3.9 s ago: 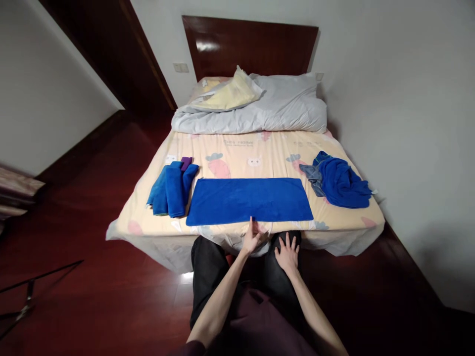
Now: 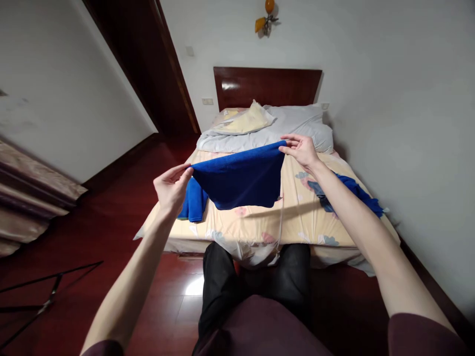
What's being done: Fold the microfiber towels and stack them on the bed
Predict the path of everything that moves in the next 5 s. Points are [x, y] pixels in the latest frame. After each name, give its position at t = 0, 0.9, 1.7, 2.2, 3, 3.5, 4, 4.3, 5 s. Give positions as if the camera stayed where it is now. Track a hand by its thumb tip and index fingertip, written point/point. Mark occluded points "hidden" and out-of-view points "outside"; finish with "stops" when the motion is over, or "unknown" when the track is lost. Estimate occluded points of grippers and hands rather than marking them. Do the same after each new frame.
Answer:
blue microfiber towel: [241, 178] [247, 201] [261, 215] [266, 172] [260, 209] stops
left hand: [195, 168]/[190, 165] [201, 178]/[196, 177] [225, 195]/[221, 187] [232, 167]/[229, 163] [238, 228]/[234, 225] [236, 236]/[234, 235] [238, 234]/[235, 235] [240, 216]/[237, 220] [244, 192]/[242, 192]
right hand: [275, 149]/[279, 140] [281, 181]/[285, 176] [306, 195]/[310, 191] [300, 167]/[304, 166] [282, 232]/[287, 230] [284, 237]/[292, 237] [285, 236]/[290, 236] [283, 223]/[287, 223] [275, 193]/[276, 192]

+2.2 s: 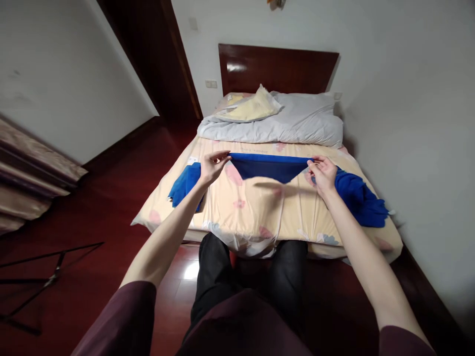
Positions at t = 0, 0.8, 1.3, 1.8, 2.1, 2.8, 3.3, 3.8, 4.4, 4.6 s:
blue microfiber towel: [267, 166] [259, 204] [259, 208] [260, 211] [261, 208] [260, 206] [260, 207] [258, 194] stops
left hand: [231, 158]/[228, 153] [235, 221]/[232, 218] [233, 229]/[231, 228] [234, 228]/[232, 228] [238, 210]/[235, 213] [244, 184]/[242, 184] [242, 187]/[242, 186] [240, 174]/[240, 172] [250, 186]/[246, 179] [253, 199]/[252, 190]
right hand: [305, 162]/[310, 161] [280, 228]/[286, 226] [282, 234]/[290, 234] [283, 233]/[288, 233] [282, 219]/[286, 220] [276, 187]/[277, 186] [276, 188]/[276, 187] [275, 178]/[279, 178] [269, 186]/[271, 182] [260, 199]/[262, 192]

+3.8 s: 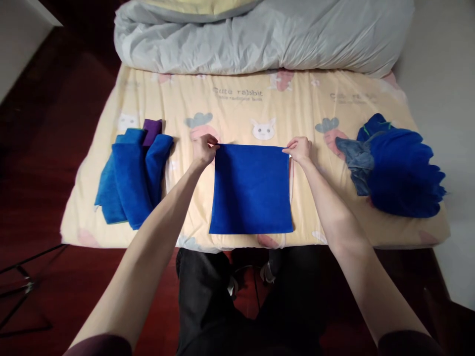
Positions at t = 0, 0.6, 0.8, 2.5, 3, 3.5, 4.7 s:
blue microfiber towel: [252, 189] [251, 192] [251, 192] [254, 214] [252, 221] stops
left hand: [217, 147]/[217, 143] [238, 169]/[230, 157] [244, 196]/[241, 178] unknown
right hand: [279, 149]/[285, 147] [269, 167]/[272, 156] [256, 193]/[257, 178] [292, 237]/[298, 234] [292, 243]/[301, 244] [288, 238]/[298, 243] [275, 251]/[269, 240]

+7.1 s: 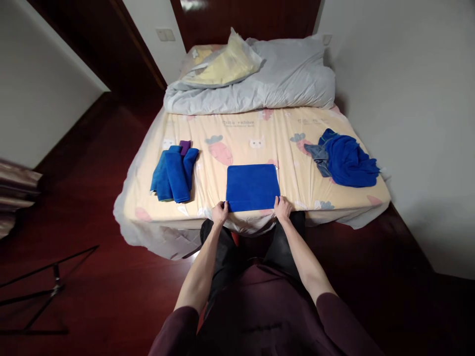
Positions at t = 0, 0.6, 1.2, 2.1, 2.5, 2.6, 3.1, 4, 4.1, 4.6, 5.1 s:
left hand: [226, 201]/[227, 206] [227, 201]/[227, 205] [225, 201]/[226, 205] [226, 201]/[227, 205] [225, 201]/[226, 205] [225, 201]/[226, 206] [226, 202]/[226, 205] [242, 214]/[245, 204] [239, 214]/[242, 203] [229, 211]/[238, 200] [228, 211]/[237, 203]
right hand: [277, 197]/[278, 199] [277, 198]/[279, 200] [277, 198]/[278, 200] [278, 198]/[279, 199] [279, 198]/[280, 199] [279, 198]/[280, 199] [278, 198]/[279, 198] [266, 209]/[261, 201] [267, 210]/[262, 201] [277, 207]/[269, 199] [279, 206]/[273, 200]

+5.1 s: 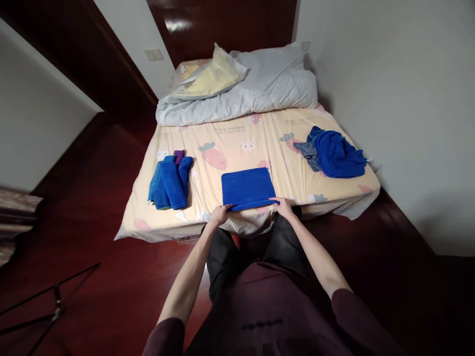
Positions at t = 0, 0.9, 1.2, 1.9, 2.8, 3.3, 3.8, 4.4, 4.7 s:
left hand: [225, 213]/[234, 204] [225, 202]/[225, 204] [222, 205]/[223, 207] [223, 204]/[224, 206] [223, 205]/[224, 206] [223, 205]/[224, 206] [223, 205]/[224, 208] [217, 208]/[218, 208] [224, 205]/[222, 204]
right hand: [275, 203]/[268, 198] [273, 194]/[273, 194] [272, 195]/[273, 198] [273, 194]/[273, 197] [272, 191]/[277, 200] [272, 192]/[277, 201] [272, 193]/[277, 201] [280, 193]/[278, 197] [273, 198]/[275, 196]

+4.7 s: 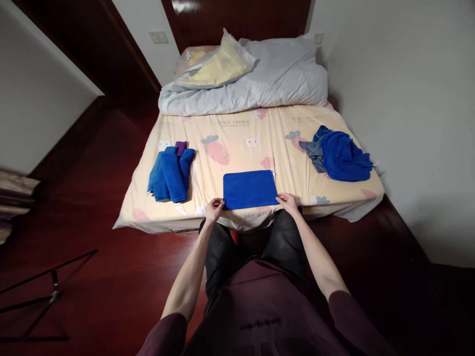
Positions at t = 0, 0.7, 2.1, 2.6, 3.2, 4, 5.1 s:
left hand: [225, 201]/[223, 200] [224, 203]/[222, 199] [229, 204]/[237, 195] [227, 208]/[234, 200] [226, 199]/[227, 201] stops
right hand: [275, 197]/[277, 196] [276, 198]/[277, 197] [273, 201]/[265, 192] [275, 201]/[268, 195] [274, 191]/[276, 196] [275, 190]/[279, 197] [274, 187]/[275, 195]

